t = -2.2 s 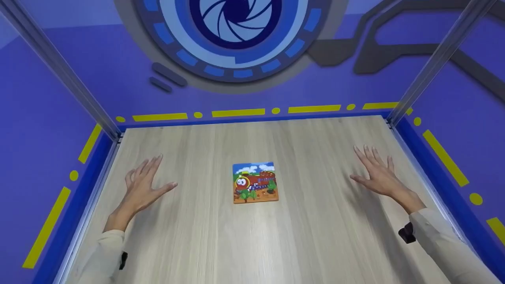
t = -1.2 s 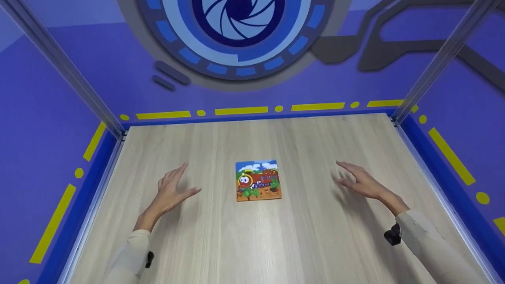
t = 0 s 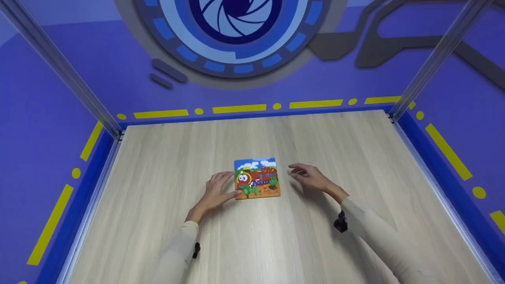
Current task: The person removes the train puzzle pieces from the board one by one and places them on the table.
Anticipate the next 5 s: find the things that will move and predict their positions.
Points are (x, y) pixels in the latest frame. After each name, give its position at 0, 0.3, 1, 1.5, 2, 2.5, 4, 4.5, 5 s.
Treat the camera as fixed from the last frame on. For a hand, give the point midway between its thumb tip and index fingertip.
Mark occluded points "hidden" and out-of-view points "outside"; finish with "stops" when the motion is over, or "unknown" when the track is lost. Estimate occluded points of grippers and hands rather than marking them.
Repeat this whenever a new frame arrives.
left hand: (241, 185) (246, 184) (253, 179) (253, 181) (253, 185) (254, 184) (267, 190) stops
right hand: (294, 174) (286, 172) (273, 166) (272, 168) (272, 172) (272, 171) (272, 172) (271, 171) (273, 167)

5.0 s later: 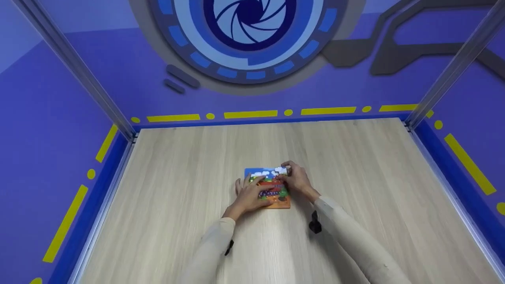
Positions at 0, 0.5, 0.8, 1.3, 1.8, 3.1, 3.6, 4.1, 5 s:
corner puzzle piece with cloud and red wagon: (281, 172) (288, 172) (298, 172) (319, 175) (333, 181) hidden (336, 183) stops
left hand: (276, 196) (276, 196) (275, 196) (276, 196) (276, 196) (263, 187) stops
right hand: (283, 174) (291, 173) (302, 173) (321, 176) (335, 181) (325, 175) (289, 176) (276, 178) (273, 177)

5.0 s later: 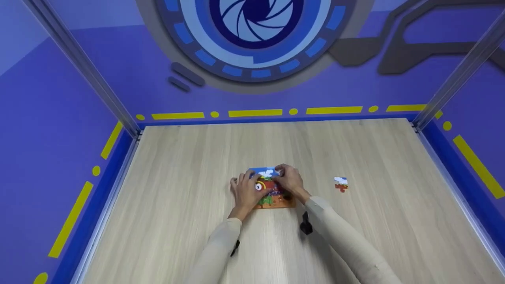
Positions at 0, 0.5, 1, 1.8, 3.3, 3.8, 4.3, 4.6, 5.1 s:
edge puzzle piece with blue sky and cloud: (270, 173) (270, 172) (274, 170) (284, 170) (316, 177) (318, 179) stops
right hand: (277, 176) (276, 175) (280, 173) (291, 172) (323, 178) (326, 181) (326, 181) (324, 179) (308, 178)

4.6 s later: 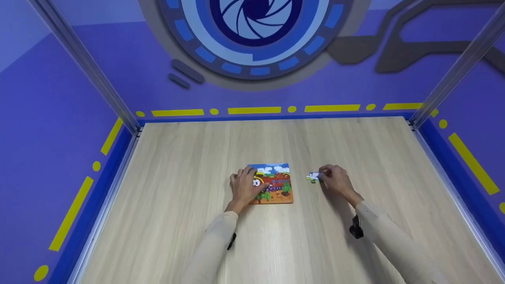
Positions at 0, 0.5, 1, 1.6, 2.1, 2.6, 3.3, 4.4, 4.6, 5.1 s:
corner puzzle piece with sky, greenery and chimney: (257, 171) (257, 171) (257, 171) (257, 171) (257, 170) (257, 170) (260, 170) (295, 167) (297, 171) (299, 173)
left hand: (266, 180) (259, 182) (257, 188) stops
right hand: (322, 175) (306, 174) (278, 174) (267, 174) (264, 174) (264, 171) (267, 169) (300, 168) (302, 172) (304, 174)

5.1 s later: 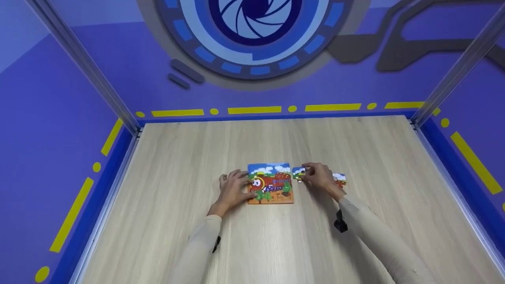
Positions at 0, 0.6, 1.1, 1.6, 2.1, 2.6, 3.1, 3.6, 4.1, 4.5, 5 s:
red and green edge puzzle piece: (282, 183) (282, 183) (282, 183) (282, 183) (278, 181) (278, 179) (278, 179) (280, 177) (296, 175) (308, 177) (330, 187)
right hand: (305, 174) (304, 175) (295, 177) (282, 182) (285, 183) (284, 182) (283, 181) (285, 178) (300, 176) (315, 178) (336, 186)

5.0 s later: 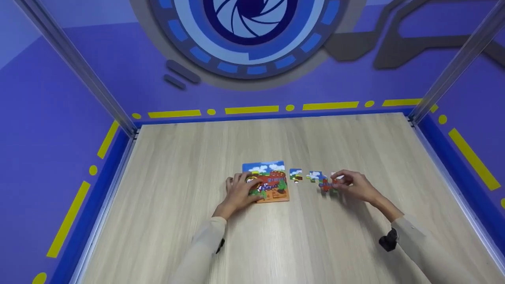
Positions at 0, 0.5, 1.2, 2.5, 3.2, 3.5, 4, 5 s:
red and green edge puzzle piece: (329, 186) (340, 196) stops
right hand: (335, 185) (345, 194) (347, 196) (273, 189) (275, 190) (271, 184) stops

